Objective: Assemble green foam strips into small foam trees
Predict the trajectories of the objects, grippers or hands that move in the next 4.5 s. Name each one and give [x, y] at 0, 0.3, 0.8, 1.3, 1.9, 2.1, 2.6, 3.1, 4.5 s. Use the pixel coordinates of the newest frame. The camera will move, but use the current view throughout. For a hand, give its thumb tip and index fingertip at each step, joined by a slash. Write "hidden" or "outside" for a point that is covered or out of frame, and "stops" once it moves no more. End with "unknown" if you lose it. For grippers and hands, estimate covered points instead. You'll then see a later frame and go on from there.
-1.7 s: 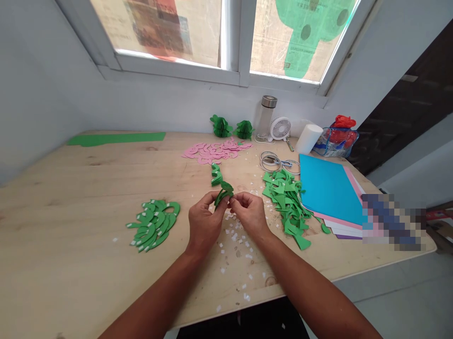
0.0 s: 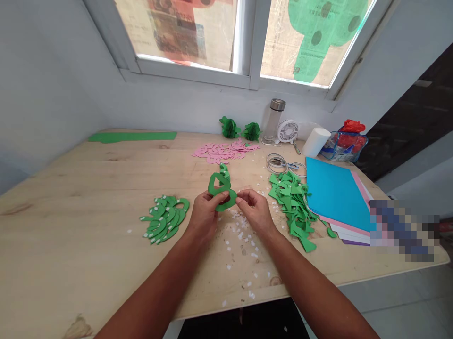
green foam tree cutout: [222, 192] [226, 192] [234, 188] [232, 191] stops
left hand: [231, 192]/[228, 193] [233, 191]/[232, 193] [235, 194]/[238, 190] [238, 196]/[239, 195] [238, 196]/[237, 195] [237, 195]/[236, 195] [240, 197]/[238, 194] [240, 197]/[239, 194] [231, 192]/[230, 191]

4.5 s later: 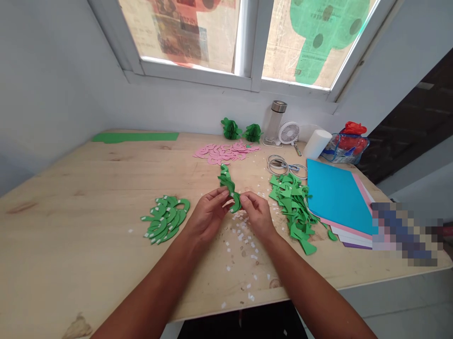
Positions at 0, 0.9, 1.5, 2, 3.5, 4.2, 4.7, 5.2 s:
green foam tree cutout: [231, 192] [236, 191] [231, 194] [227, 194] [234, 203] stops
left hand: [231, 193]/[231, 192] [237, 197]/[235, 187] [231, 199]/[235, 189] [233, 195]/[230, 190] [241, 201]/[237, 199] stops

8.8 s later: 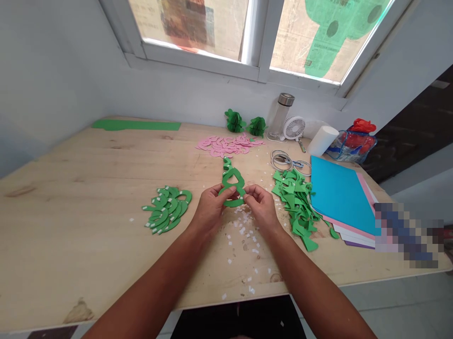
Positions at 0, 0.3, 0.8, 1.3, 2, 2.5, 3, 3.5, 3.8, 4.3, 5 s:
green foam tree cutout: [233, 188] [232, 189] [231, 190] [237, 185] [236, 181] [241, 181] stops

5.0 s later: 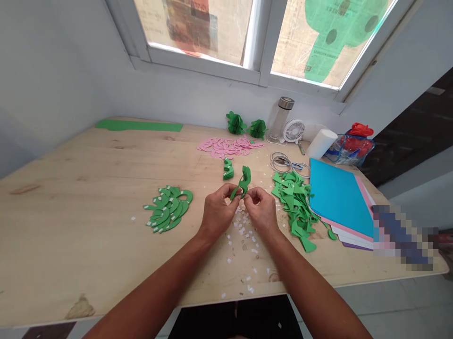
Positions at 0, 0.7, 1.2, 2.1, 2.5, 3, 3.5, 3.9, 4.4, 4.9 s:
green foam tree cutout: [243, 184] [243, 182] [243, 183] [245, 183] [245, 183] [242, 183] [234, 179] stops
left hand: [240, 197]/[241, 195] [240, 195]/[241, 194] [239, 196]/[241, 194] [238, 196]/[241, 194] [238, 197]/[242, 195] [240, 198]/[240, 194] [237, 192]/[234, 188] [235, 189]/[230, 185] [237, 190]/[232, 186] [239, 191]/[235, 189]

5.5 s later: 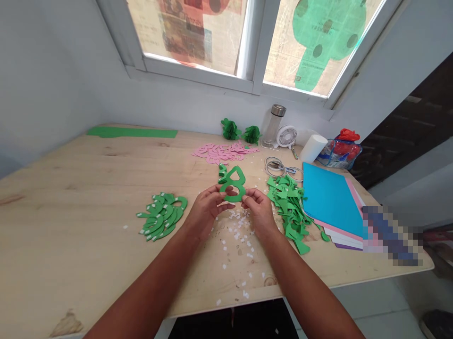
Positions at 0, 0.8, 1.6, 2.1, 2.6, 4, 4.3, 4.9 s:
left hand: [228, 194]/[230, 191] [231, 192]/[230, 187] [229, 189]/[229, 187] [230, 192]/[229, 188] [234, 193]/[229, 186] [231, 195]/[230, 190] [232, 197]/[233, 191] [240, 198]/[236, 195]
right hand: [243, 198]/[241, 197] [236, 203]/[236, 203] [236, 204]/[236, 203] [235, 204]/[236, 203] [237, 203]/[235, 201] [236, 198]/[236, 202] [234, 200]/[235, 203] [240, 196]/[240, 198]

